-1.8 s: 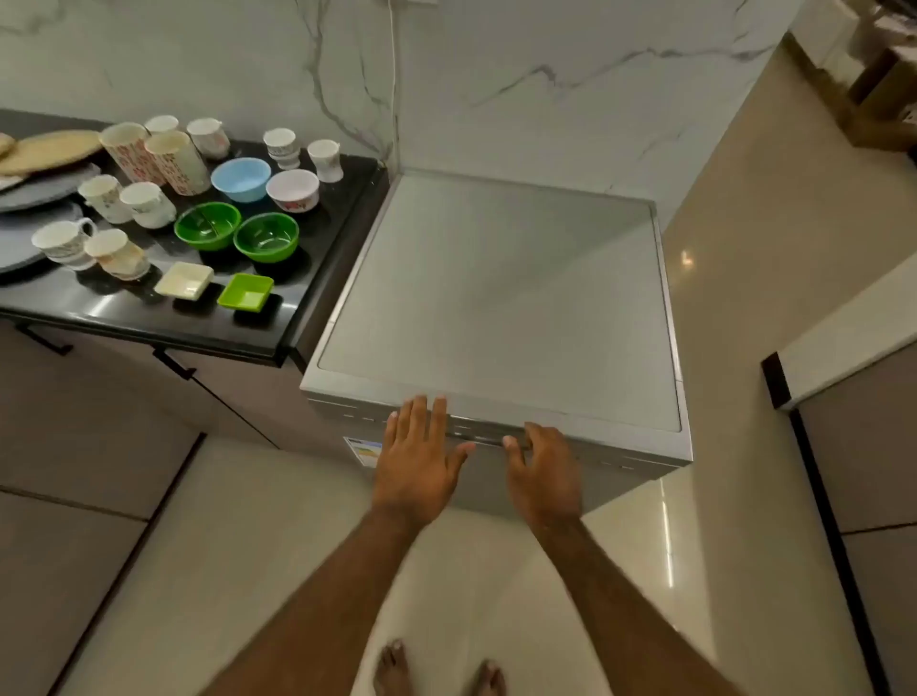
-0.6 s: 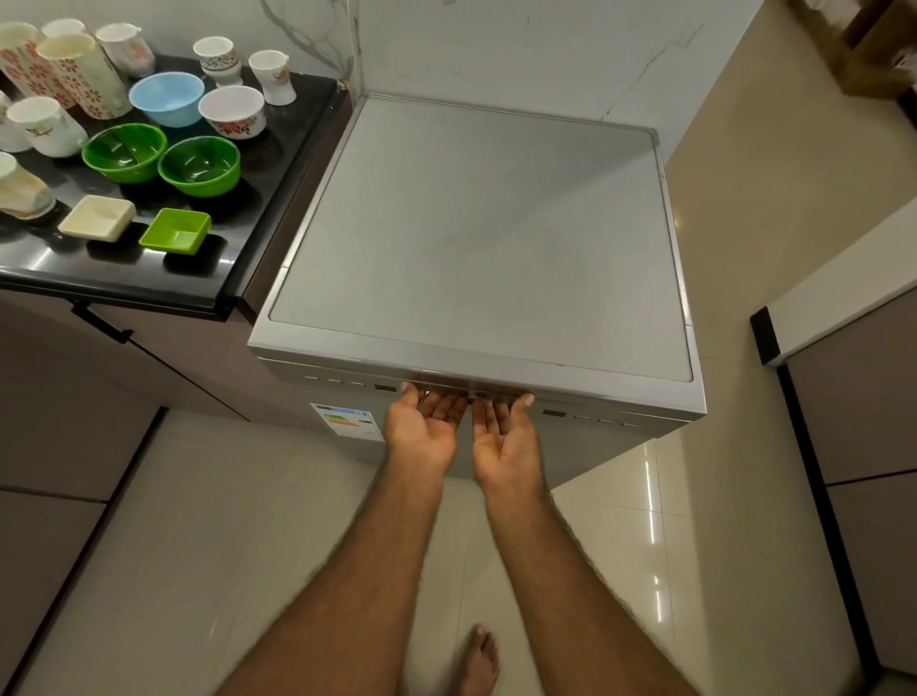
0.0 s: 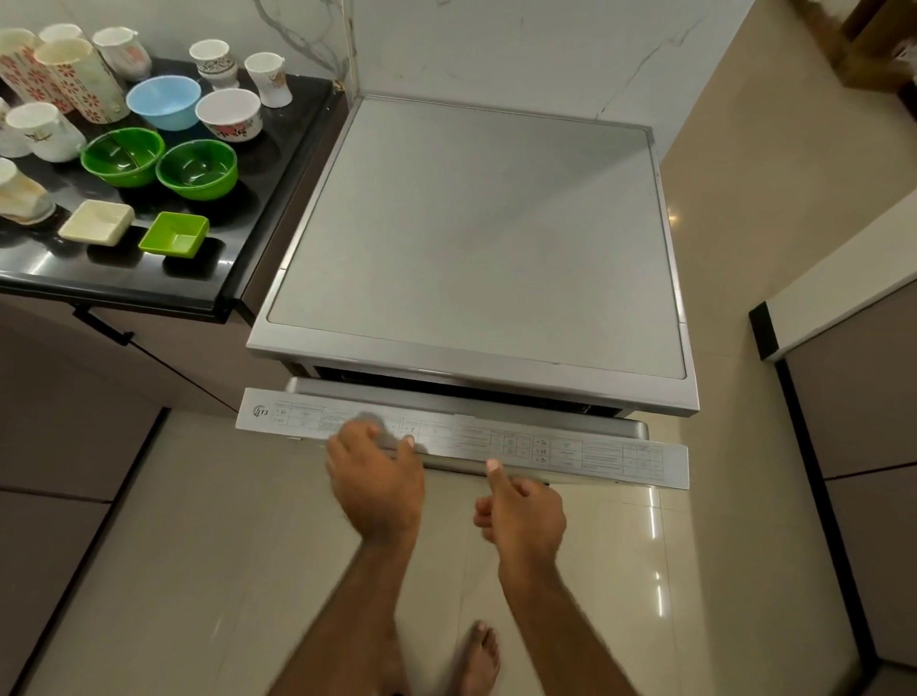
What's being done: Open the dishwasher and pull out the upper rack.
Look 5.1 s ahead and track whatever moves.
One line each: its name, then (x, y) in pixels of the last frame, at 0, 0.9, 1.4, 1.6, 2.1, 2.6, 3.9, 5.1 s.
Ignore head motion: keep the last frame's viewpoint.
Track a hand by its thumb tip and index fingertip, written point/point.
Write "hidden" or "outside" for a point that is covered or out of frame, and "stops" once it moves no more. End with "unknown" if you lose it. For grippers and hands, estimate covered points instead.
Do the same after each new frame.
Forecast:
silver dishwasher door: (461, 442) (445, 537) (435, 593) (433, 604) (434, 595) (437, 582) (436, 593) (436, 593)
left hand: (406, 441)/(378, 433) (392, 604)/(406, 526) outside/(384, 668) outside outside outside (416, 560)/(408, 514) (405, 423)/(404, 409)
right hand: (497, 464)/(491, 489) (447, 600)/(465, 537) outside/(449, 669) outside outside outside (438, 583)/(459, 532) (500, 447)/(505, 422)

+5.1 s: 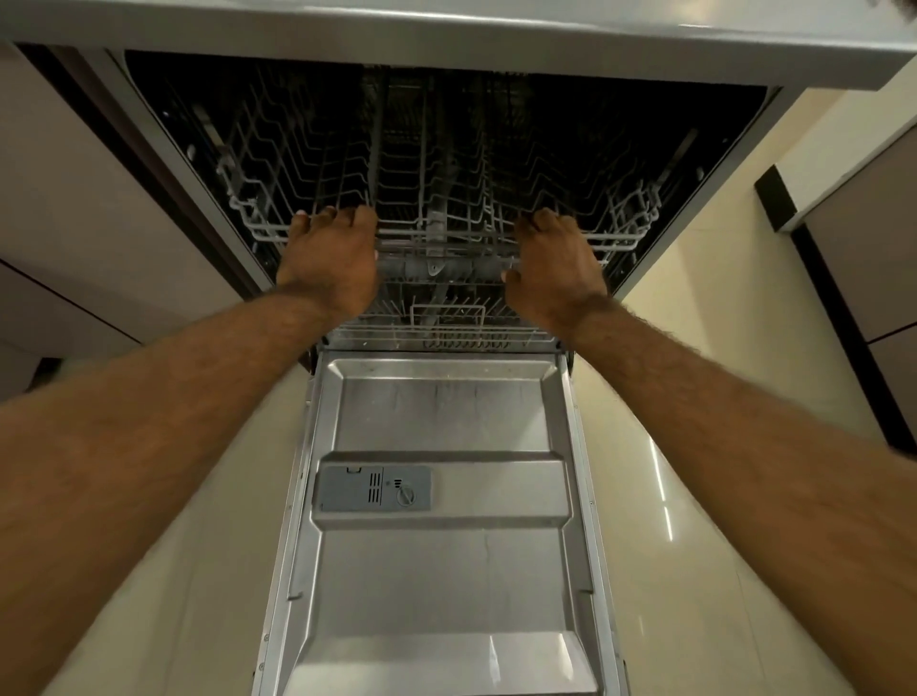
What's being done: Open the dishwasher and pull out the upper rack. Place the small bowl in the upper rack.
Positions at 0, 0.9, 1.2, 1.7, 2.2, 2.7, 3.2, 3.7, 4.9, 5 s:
upper wire dishwasher rack: (441, 179) (444, 302) (443, 333) (443, 363) (441, 355) stops
left hand: (363, 260)/(358, 239) (317, 488)/(340, 481) (308, 558)/(333, 541) (318, 621)/(332, 600) (367, 550)/(332, 473) (247, 347)/(105, 188) unknown
right hand: (517, 276)/(520, 238) (530, 493)/(549, 447) (533, 564)/(552, 515) (533, 614)/(553, 561) (498, 569)/(539, 496) (401, 391)/(495, 215) unknown

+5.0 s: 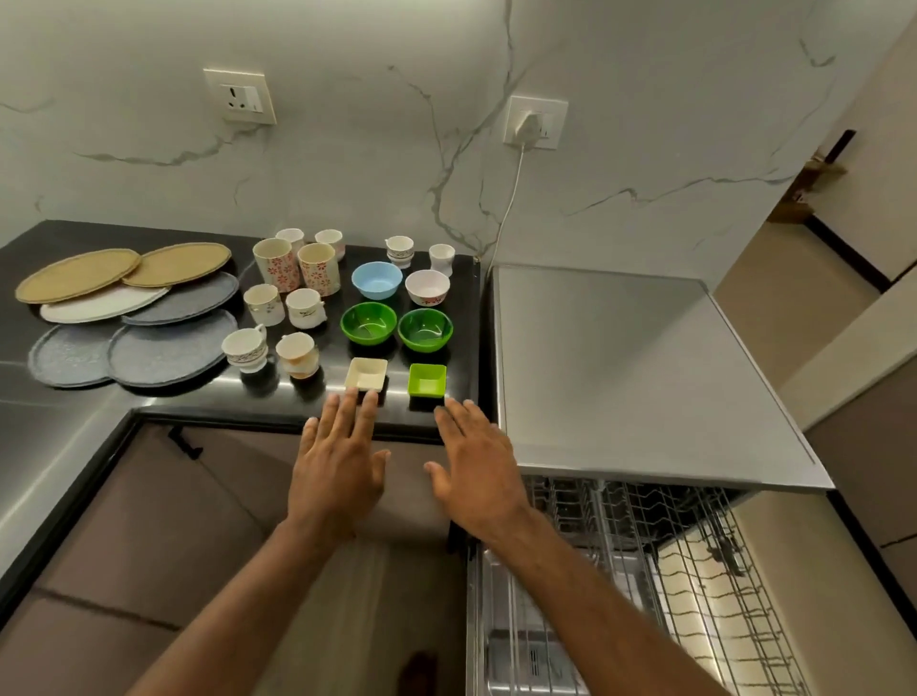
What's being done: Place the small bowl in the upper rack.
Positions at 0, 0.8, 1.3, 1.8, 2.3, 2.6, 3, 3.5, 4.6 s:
small lime green square bowl: (427, 380) (426, 377) (455, 410) (568, 511) (668, 606) (683, 641) (700, 670) (704, 669) (701, 675)
small cream square bowl: (365, 375) (371, 369) (397, 399) (502, 494) (589, 550) (590, 562) (611, 587) (628, 602) (682, 613)
left hand: (389, 442)/(369, 382) (377, 392)/(374, 394) (408, 423)/(407, 424) (519, 527)/(520, 526) (603, 577)/(599, 574) (604, 589)/(599, 585) (624, 614)/(621, 611) (632, 631)/(636, 620) (656, 623)/(647, 578)
right hand: (423, 453)/(437, 393) (435, 404)/(424, 392) (467, 439)/(454, 425) (591, 551)/(569, 532) (677, 630)/(666, 621) (693, 664)/(693, 636) (724, 676)/(736, 652) (720, 663)/(740, 644) (699, 616)/(706, 592)

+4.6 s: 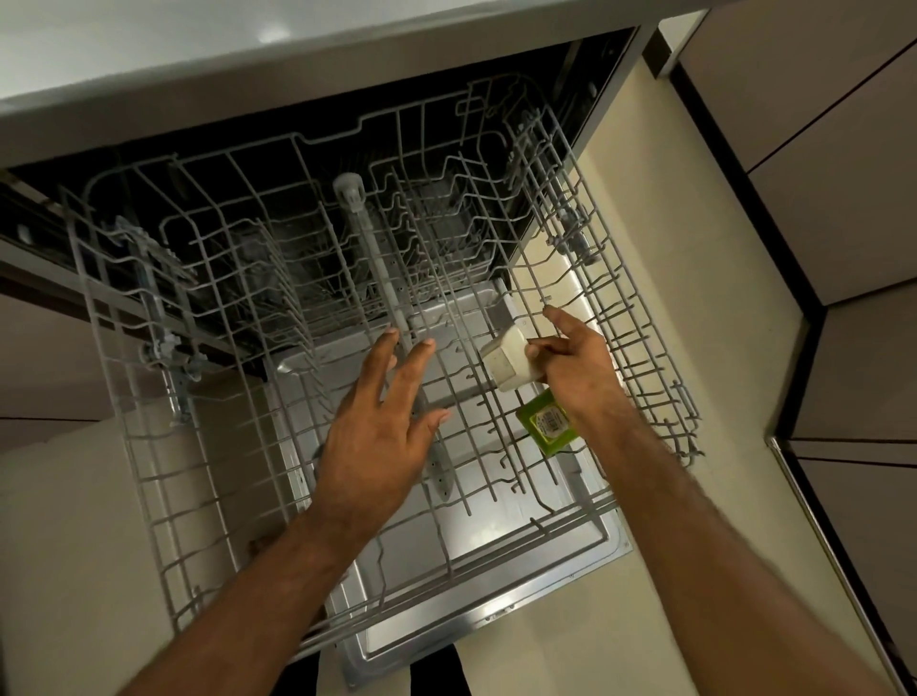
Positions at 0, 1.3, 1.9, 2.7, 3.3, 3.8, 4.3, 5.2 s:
round green bowl: outside outside outside outside outside outside hidden (419, 293)
round green bowl: outside outside outside outside outside outside hidden (178, 289)
left hand: (448, 408)/(425, 338) (383, 325)/(340, 234) unknown
right hand: (533, 353)/(545, 310) (461, 309)/(483, 241) unknown

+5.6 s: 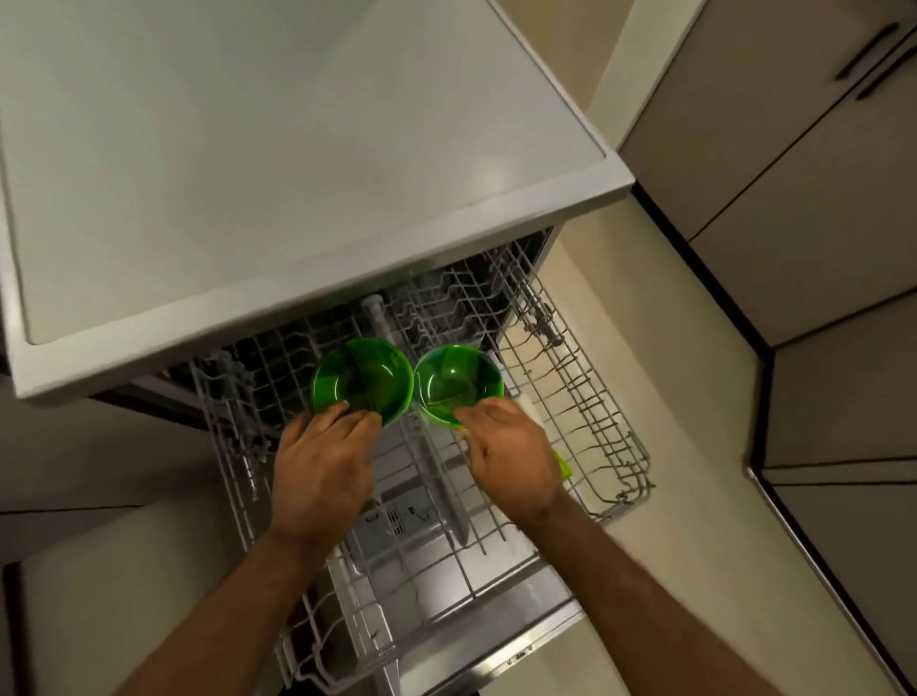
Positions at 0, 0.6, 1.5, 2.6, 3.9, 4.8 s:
round green bowl: (458, 385) (480, 362) (489, 366) (482, 372) stops
round green bowl: (362, 382) (360, 380) (379, 380) (438, 307) (458, 309) (434, 319)
left hand: (354, 444)/(371, 421) (353, 433)/(366, 416) (368, 428)/(376, 407) (390, 397)/(387, 355) (380, 427)/(368, 375) outside
right hand: (474, 432)/(456, 409) (509, 363)/(514, 339) (529, 377)/(534, 344) (460, 334)/(463, 312) (486, 335)/(494, 296) (75, 535)/(109, 427)

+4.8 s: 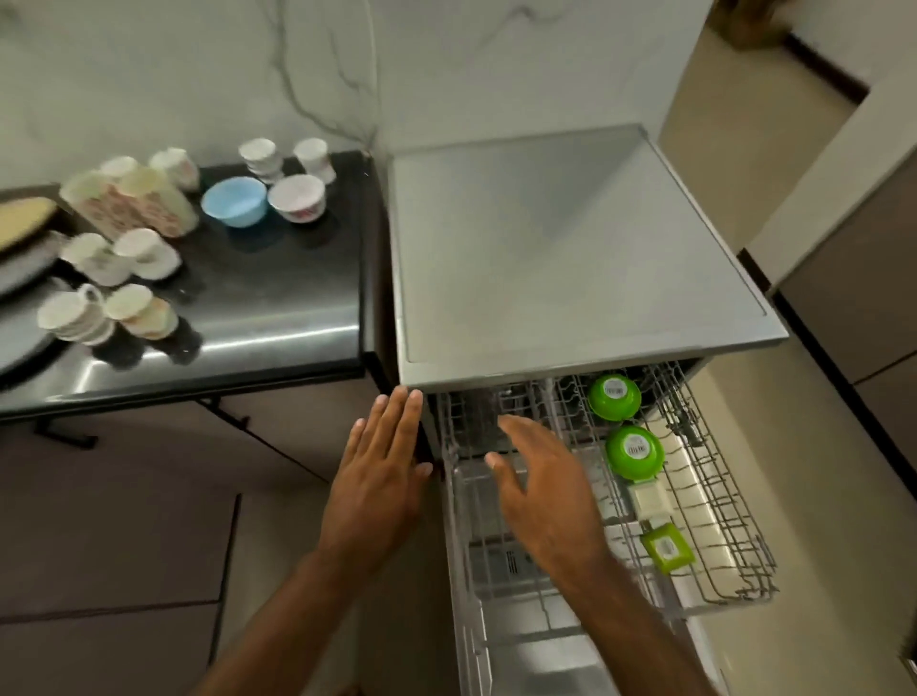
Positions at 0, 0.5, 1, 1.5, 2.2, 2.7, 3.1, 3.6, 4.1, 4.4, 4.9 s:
light blue bowl: (235, 201) (235, 201) (235, 201) (235, 201) (234, 199) (221, 205) (226, 261) (289, 294) (449, 405) (523, 460) (545, 464)
small white floral bowl: (297, 198) (297, 198) (297, 198) (297, 198) (296, 191) (303, 215) (311, 270) (387, 330) (563, 473) (601, 543) (609, 553)
left hand: (416, 460)/(401, 391) (75, 457)/(5, 362) (39, 352)/outside (162, 264)/(126, 195) (226, 228)/(238, 213) (212, 242)/(225, 230) (218, 325)/(225, 299) (277, 354)/(290, 326) (440, 457)/(458, 443) (514, 507)/(529, 495) (528, 497)/(543, 489)
right hand: (482, 453)/(491, 412) (157, 471)/(188, 407) (153, 359)/(171, 303) (227, 263)/(234, 218) (277, 226)/(276, 196) (294, 240)/(281, 218) (297, 311)/(287, 278) (377, 370)/(375, 337) (555, 518)/(551, 485) (618, 554)/(622, 527) (637, 530)/(646, 519)

